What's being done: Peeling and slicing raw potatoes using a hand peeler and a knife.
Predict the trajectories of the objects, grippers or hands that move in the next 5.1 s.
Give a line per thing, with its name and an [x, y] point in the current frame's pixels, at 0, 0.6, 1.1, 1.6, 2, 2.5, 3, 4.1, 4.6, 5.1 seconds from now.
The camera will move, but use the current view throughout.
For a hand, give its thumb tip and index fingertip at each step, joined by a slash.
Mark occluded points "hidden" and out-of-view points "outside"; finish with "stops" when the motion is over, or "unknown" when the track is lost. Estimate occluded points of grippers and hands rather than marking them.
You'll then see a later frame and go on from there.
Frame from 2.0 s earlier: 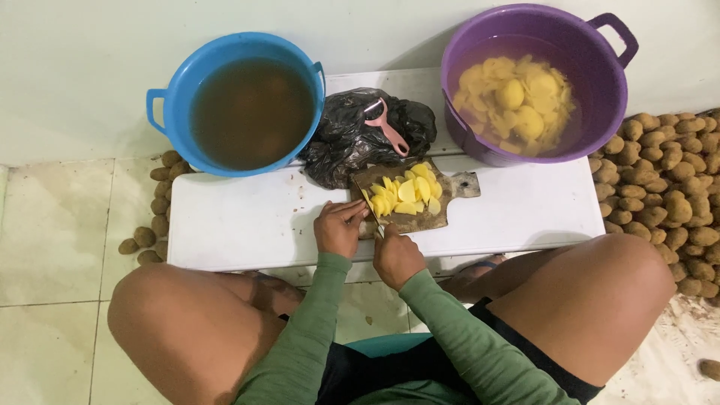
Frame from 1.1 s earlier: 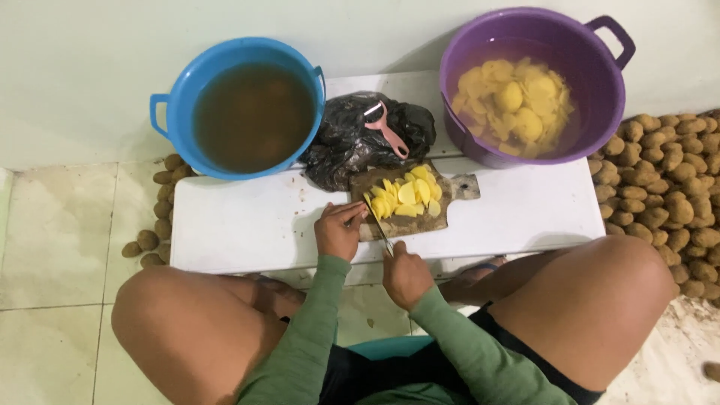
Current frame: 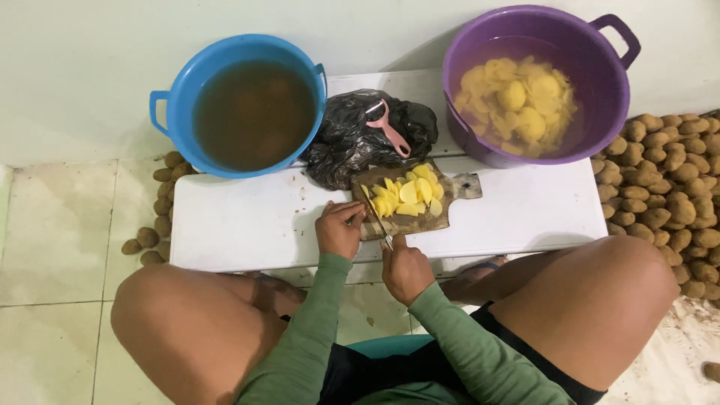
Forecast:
kitchen knife: [380, 224] [379, 225] [384, 225] [381, 224] [381, 224] [380, 224] [378, 222] [390, 231] [398, 249] [460, 262]
left hand: [362, 210]/[362, 205] [364, 209]/[364, 203] [363, 209]/[364, 204] [362, 208]/[363, 202] [361, 209]/[361, 203] [362, 208]/[362, 203] [364, 208]/[364, 203] [387, 220]/[357, 190] [375, 211]/[358, 188] [364, 206]/[360, 193]
right hand: [386, 249]/[393, 256] [382, 245]/[389, 252] [388, 246]/[393, 252] [386, 245]/[391, 253] [383, 245]/[391, 253] [382, 247]/[390, 252] [379, 243]/[388, 247] [399, 259]/[405, 249] [409, 271]/[414, 255] [459, 279]/[462, 265]

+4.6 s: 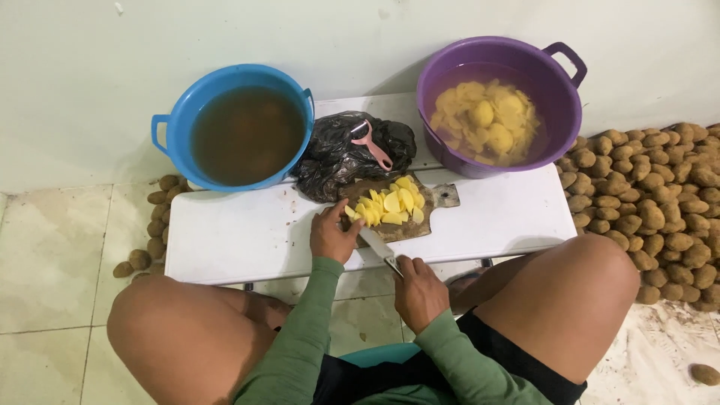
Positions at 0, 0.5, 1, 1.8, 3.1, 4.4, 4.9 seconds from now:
kitchen knife: [385, 254] [442, 264] [461, 230] [443, 213] [442, 244] [445, 239] [442, 218]
wooden cutting board: [389, 209] [389, 209] [389, 209] [389, 211] [382, 250] [377, 251] [379, 240]
pile of yellow potato slices: [390, 204] [390, 204] [390, 204] [390, 204] [386, 251] [378, 250] [379, 241]
left hand: [362, 220]/[346, 200] [352, 216]/[348, 205] [339, 217]/[336, 208] [408, 288]/[405, 277] [429, 291]/[438, 282] [373, 302]/[382, 288] [369, 286]/[377, 291]
right hand: [396, 275]/[400, 260] [442, 279]/[445, 267] [466, 257]/[472, 246] [440, 218]/[432, 192] [441, 260]/[439, 258] [445, 251]/[449, 251] [451, 235]/[451, 220]

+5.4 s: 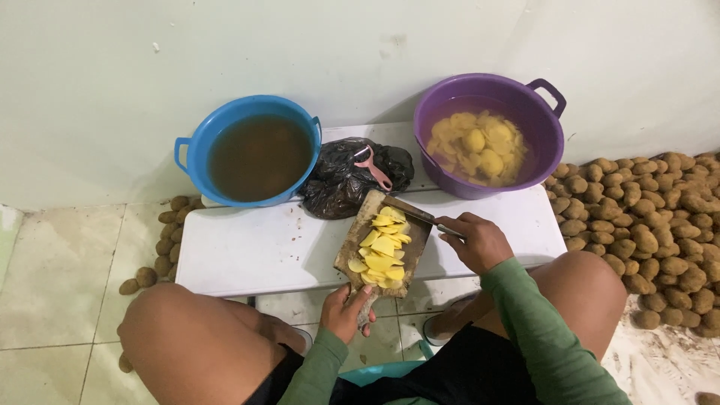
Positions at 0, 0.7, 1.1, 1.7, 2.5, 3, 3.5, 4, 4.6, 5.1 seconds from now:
kitchen knife: [431, 220] [430, 188] [433, 194] [444, 189] [486, 193] [468, 178] [473, 164] [476, 151] [470, 167] [478, 153]
wooden cutting board: [382, 246] [375, 232] [378, 231] [376, 209] [421, 157] [444, 149] [448, 153] [449, 154] [445, 149] [439, 157]
pile of yellow potato slices: [382, 247] [375, 233] [378, 232] [377, 208] [424, 151] [452, 142] [461, 135] [465, 135] [487, 136] [487, 136]
left hand: [370, 285]/[373, 294] [364, 270]/[363, 282] [367, 268]/[369, 276] [362, 244]/[363, 260] [393, 192]/[396, 202] [424, 178]/[426, 186] [429, 169]/[429, 175] [430, 167]/[431, 175] [429, 163]/[431, 176] [410, 178]/[416, 196]
right hand: [444, 234]/[437, 218] [442, 193]/[439, 185] [448, 190]/[443, 185] [454, 204]/[451, 188] [483, 200]/[485, 183] [480, 188]/[473, 178] [495, 177]/[481, 156] [491, 163]/[483, 151] [486, 185]/[485, 168] [490, 169]/[492, 159]

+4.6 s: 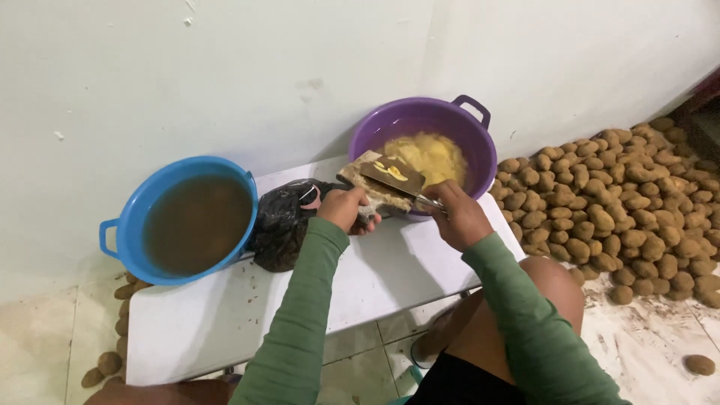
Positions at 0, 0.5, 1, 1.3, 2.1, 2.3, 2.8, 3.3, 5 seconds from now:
kitchen knife: [409, 196] [417, 178] [421, 171] [417, 170] [441, 173] [442, 173] [428, 177] [429, 176] [361, 263]
wooden cutting board: [380, 183] [371, 197] [363, 205] [364, 207] [321, 245] [324, 300] [340, 302] [354, 272] [347, 277]
left hand: [367, 201]/[372, 213] [346, 223]/[355, 240] [337, 253]/[339, 234] [336, 262]/[334, 239] [345, 320]/[352, 306] [383, 350]/[378, 331] [390, 315]/[393, 306] [418, 265]/[426, 265] unknown
right hand: [429, 210]/[424, 194] [432, 192]/[430, 181] [437, 185]/[433, 174] [431, 175]/[433, 170] [457, 179]/[459, 178] [461, 180]/[463, 181] [448, 184]/[451, 185] [447, 192]/[449, 185] [392, 229]/[380, 216]

